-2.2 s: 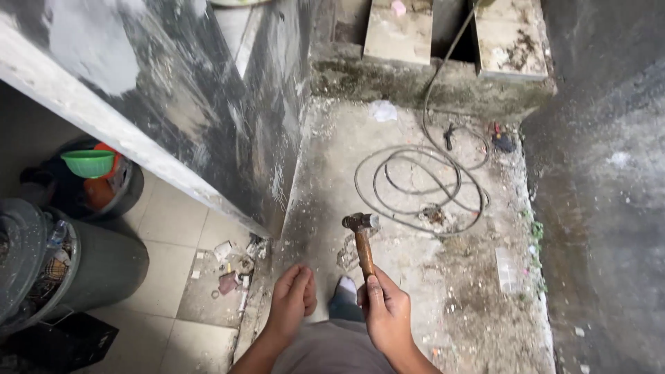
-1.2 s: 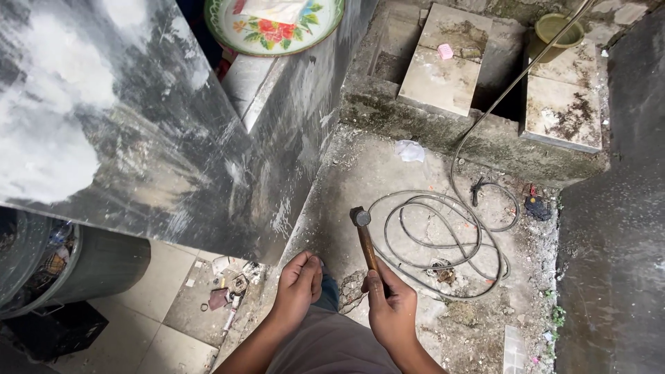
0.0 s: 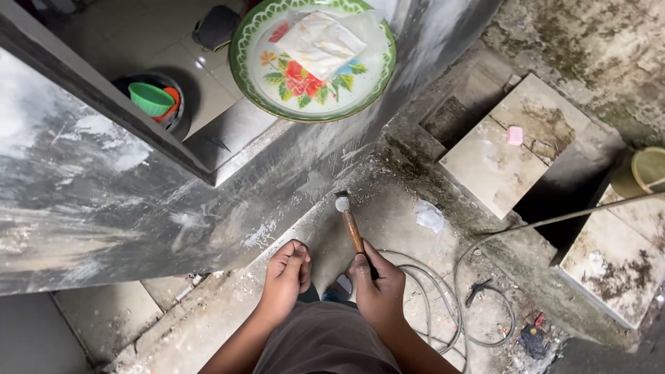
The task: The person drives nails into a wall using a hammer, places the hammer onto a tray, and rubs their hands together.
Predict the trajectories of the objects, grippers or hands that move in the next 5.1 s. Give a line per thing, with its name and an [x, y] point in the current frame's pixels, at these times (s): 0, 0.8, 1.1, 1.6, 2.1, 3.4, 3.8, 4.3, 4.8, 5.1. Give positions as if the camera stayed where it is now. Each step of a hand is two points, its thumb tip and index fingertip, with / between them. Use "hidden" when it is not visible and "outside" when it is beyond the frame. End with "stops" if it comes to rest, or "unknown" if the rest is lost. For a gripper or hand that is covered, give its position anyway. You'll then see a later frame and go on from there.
wooden-handled hammer: [352, 229] [339, 174] [324, 154] [314, 122] [316, 94] [312, 91] [310, 80] stops
bunch of small nails: hidden [302, 196] [290, 172] [276, 131] [283, 100] hidden [295, 96] stops
left hand: [301, 248]/[306, 261] [307, 182]/[313, 193] [291, 157]/[296, 163] [279, 112]/[283, 113] [284, 78]/[290, 73] [297, 83]/[290, 66] [287, 88]/[287, 72] [288, 103]/[288, 94] [277, 131]/[262, 116] [264, 161]/[245, 146]
right hand: [358, 258]/[358, 236] [341, 184]/[343, 165] [321, 153]/[322, 134] [306, 111]/[309, 101] [312, 75]/[315, 67] [311, 72]/[315, 65] [306, 69]/[309, 53] [299, 76]/[298, 63] [286, 105]/[276, 88] [274, 136]/[255, 123]

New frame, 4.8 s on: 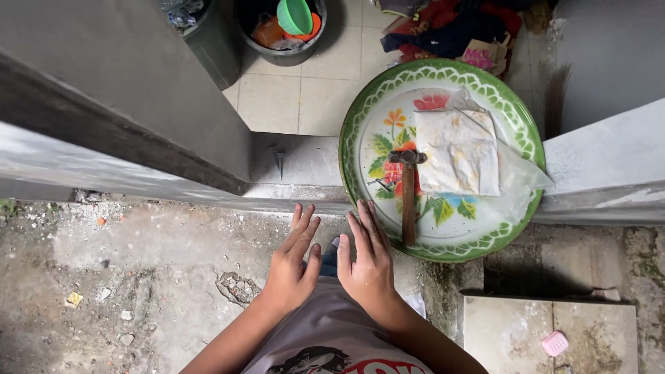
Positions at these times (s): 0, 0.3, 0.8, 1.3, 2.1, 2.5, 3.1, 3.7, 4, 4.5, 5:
left hand: [315, 247]/[317, 218] [275, 268]/[273, 237] [177, 327]/[166, 295] outside outside outside outside outside outside outside outside
right hand: [345, 235]/[351, 213] [306, 256]/[299, 229] [195, 302]/[180, 280] [72, 368]/[52, 353] outside outside outside outside outside outside outside

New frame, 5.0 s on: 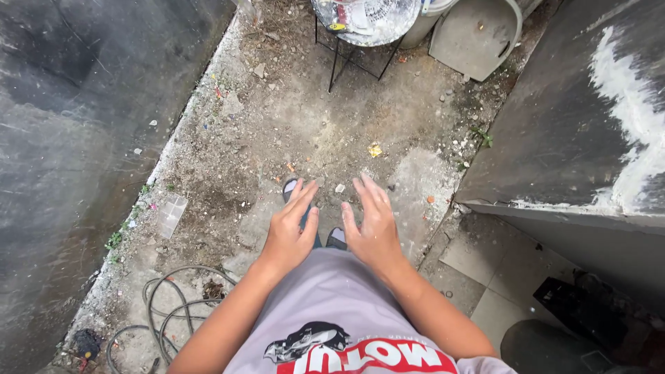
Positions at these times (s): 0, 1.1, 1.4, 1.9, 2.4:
left hand: [314, 211]/[316, 185] [261, 66]/[270, 54] [268, 8]/outside outside outside
right hand: [346, 209]/[357, 183] [286, 69]/[302, 52] [293, 5]/outside unknown

